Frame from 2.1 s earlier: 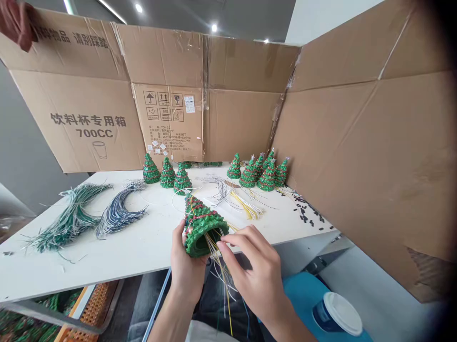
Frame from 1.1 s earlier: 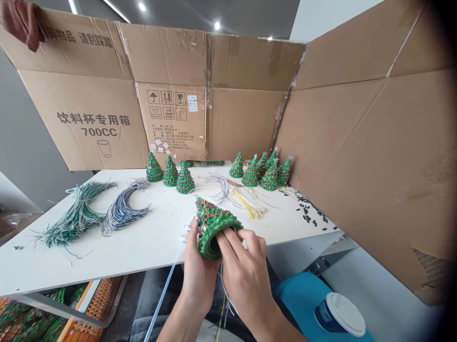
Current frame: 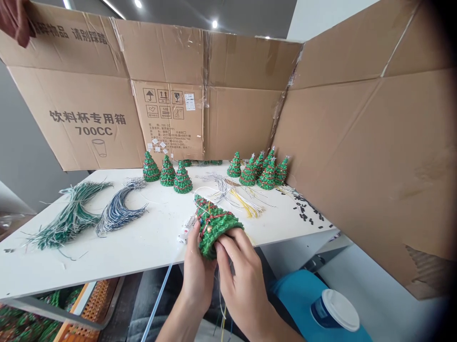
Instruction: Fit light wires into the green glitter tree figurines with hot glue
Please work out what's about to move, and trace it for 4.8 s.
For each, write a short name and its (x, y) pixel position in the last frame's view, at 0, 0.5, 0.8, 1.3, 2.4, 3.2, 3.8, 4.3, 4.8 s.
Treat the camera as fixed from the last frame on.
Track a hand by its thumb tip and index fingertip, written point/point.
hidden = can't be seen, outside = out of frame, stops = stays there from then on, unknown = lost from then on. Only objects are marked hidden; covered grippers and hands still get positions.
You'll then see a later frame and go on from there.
right hand: (222, 243)/(208, 243) (219, 243)/(206, 233) (221, 242)/(204, 228) (224, 235)/(210, 243) (226, 248)/(215, 247) (224, 237)/(218, 233) (234, 230)/(229, 249) (229, 233)/(225, 243) (228, 236)/(222, 245)

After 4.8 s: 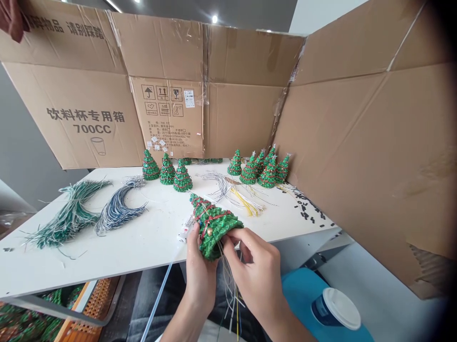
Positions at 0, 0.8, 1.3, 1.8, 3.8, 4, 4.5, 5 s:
green glitter tree figurine with wires: (213, 225) (209, 226) (202, 229) (192, 228) (201, 229) (203, 229) (205, 228) (221, 236)
left hand: (199, 221)/(211, 218) (191, 220)/(207, 218) (182, 220)/(201, 218) (173, 218)/(187, 214) (191, 222)/(205, 228) (196, 220)/(206, 225) (195, 217)/(202, 216) (219, 228)/(212, 216)
right hand: (228, 234)/(223, 243) (223, 234)/(220, 245) (217, 241)/(219, 255) (216, 245)/(218, 264) (210, 240)/(216, 257) (207, 245)/(217, 264) (220, 264)/(220, 274) (237, 239)/(229, 242)

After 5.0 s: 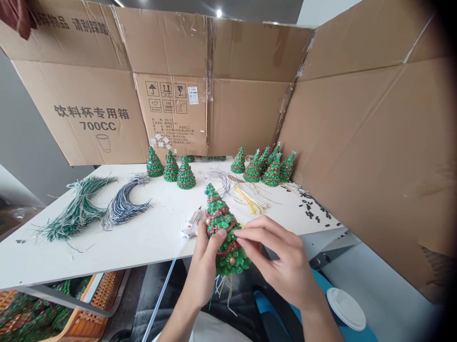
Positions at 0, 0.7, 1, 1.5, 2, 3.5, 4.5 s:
green glitter tree figurine with wires: (224, 235) (219, 233) (217, 232) (211, 229) (208, 227) (201, 226) (203, 235)
left hand: (221, 226)/(215, 214) (220, 227)/(216, 226) (222, 229)/(213, 232) (208, 229)/(208, 235) (205, 224)/(202, 227) (201, 229)/(192, 221) (200, 238)/(196, 231)
right hand: (240, 237)/(231, 240) (237, 243)/(229, 247) (233, 242)/(227, 244) (228, 239)/(221, 243) (228, 232)/(219, 232) (224, 237)/(215, 235) (224, 243)/(218, 223)

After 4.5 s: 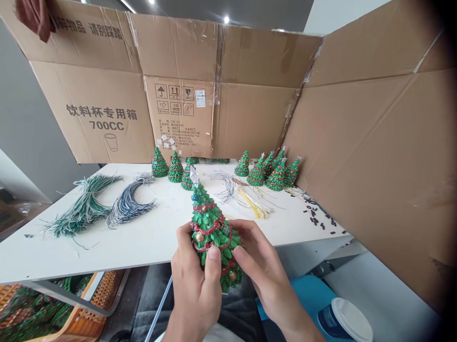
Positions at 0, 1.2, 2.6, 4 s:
green glitter tree figurine with wires: (214, 237) (205, 229) (229, 242) (227, 241)
left hand: (211, 240)/(205, 233) (190, 220)/(199, 221) unknown
right hand: (235, 246)/(228, 225) (227, 253)/(217, 247) (224, 256)/(240, 275) (222, 260)/(230, 272)

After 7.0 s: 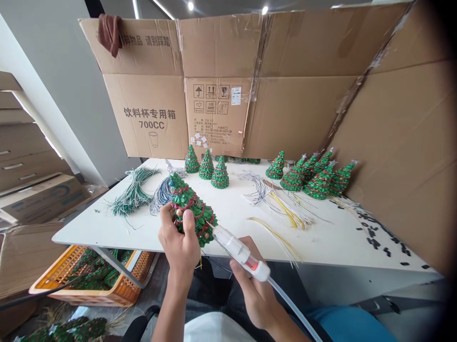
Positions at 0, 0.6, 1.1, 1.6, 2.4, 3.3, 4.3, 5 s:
green glitter tree figurine with wires: (192, 212) (194, 212) (191, 213) (183, 226) (259, 245) (273, 253) stops
white hot glue gun: (240, 254) (241, 255) (252, 234) (235, 226) hidden hidden hidden hidden
left hand: (187, 208)/(182, 209) (188, 208)/(183, 209) (174, 202)/(187, 200) (171, 217)/(182, 197) (237, 219)/(250, 220) (261, 246)/(251, 226) (264, 254)/(249, 225) (263, 259)/(253, 229)
right hand: (234, 255)/(227, 261) (235, 254)/(227, 258) (246, 237)/(243, 242) (241, 237)/(239, 228) (263, 262)/(268, 294) (273, 267)/(274, 291) (262, 268)/(264, 278) (260, 266)/(260, 283)

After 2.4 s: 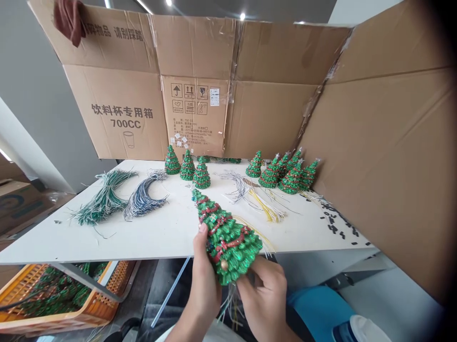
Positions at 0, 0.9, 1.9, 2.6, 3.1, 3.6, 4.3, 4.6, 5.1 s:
green glitter tree figurine with wires: (228, 240) (241, 246) (240, 248) (238, 249) (237, 249) (236, 249) (233, 246) (232, 244) (231, 241)
left hand: (207, 217)/(222, 217) (229, 241)/(224, 223) (230, 248)/(221, 222) (229, 253)/(224, 225) (227, 255)/(221, 224) (223, 256)/(219, 225) (219, 247)/(218, 217) (223, 250)/(217, 216) (222, 242)/(220, 220)
right hand: (230, 256)/(235, 285) (240, 259)/(240, 281) (229, 262)/(232, 271) (226, 259)/(226, 276) (226, 265)/(230, 295) (223, 271)/(230, 300) (223, 263)/(225, 265) (219, 266)/(225, 262) (220, 264)/(236, 276)

